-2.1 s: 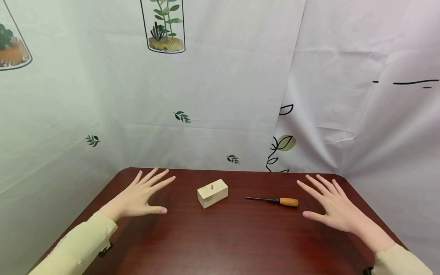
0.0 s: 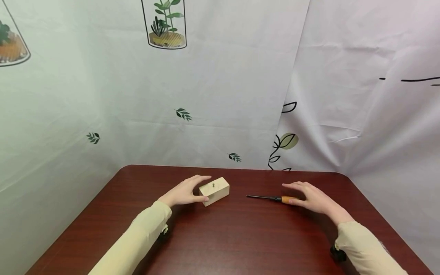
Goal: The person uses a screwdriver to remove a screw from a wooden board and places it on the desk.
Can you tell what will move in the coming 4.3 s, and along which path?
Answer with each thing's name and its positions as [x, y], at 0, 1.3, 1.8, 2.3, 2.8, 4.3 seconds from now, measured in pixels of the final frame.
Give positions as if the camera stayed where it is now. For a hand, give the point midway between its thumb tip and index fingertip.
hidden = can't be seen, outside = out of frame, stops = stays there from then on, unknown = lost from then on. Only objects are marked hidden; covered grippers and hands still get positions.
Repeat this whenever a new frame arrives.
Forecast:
pale wooden block: [214, 192] [215, 191] [215, 192] [215, 192] [219, 195] [234, 208]
orange-handled screwdriver: [278, 199] [278, 199] [280, 196] [280, 192] [278, 188] [274, 178]
small metal screw: [213, 185] [213, 185] [214, 186] [214, 186] [218, 188] [233, 202]
left hand: [206, 190] [206, 193] [205, 194] [204, 195] [207, 197] [223, 209]
right hand: [284, 195] [284, 205] [287, 202] [286, 195] [284, 189] [282, 166]

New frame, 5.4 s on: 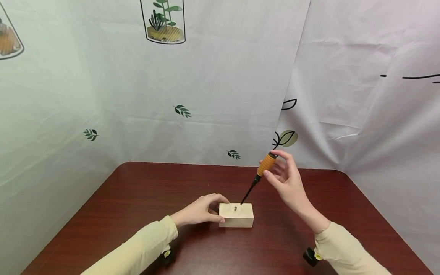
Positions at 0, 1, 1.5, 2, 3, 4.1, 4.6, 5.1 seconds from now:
orange-handled screwdriver: [258, 177] [249, 183] [246, 186] [242, 189] stops
right hand: [266, 162] [256, 168] [251, 173] [245, 175] [241, 166] [240, 169] [237, 173] [242, 171]

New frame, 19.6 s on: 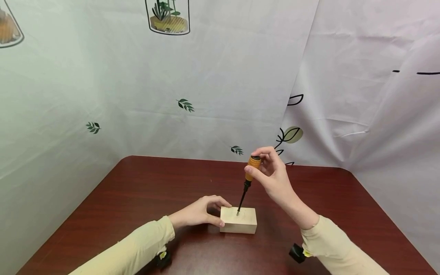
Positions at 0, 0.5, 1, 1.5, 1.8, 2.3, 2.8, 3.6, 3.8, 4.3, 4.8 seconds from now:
right hand: [247, 162] [249, 162] [250, 162] [254, 162] [254, 164] [255, 161] [252, 162] [253, 164] [253, 159] [253, 163] [256, 159]

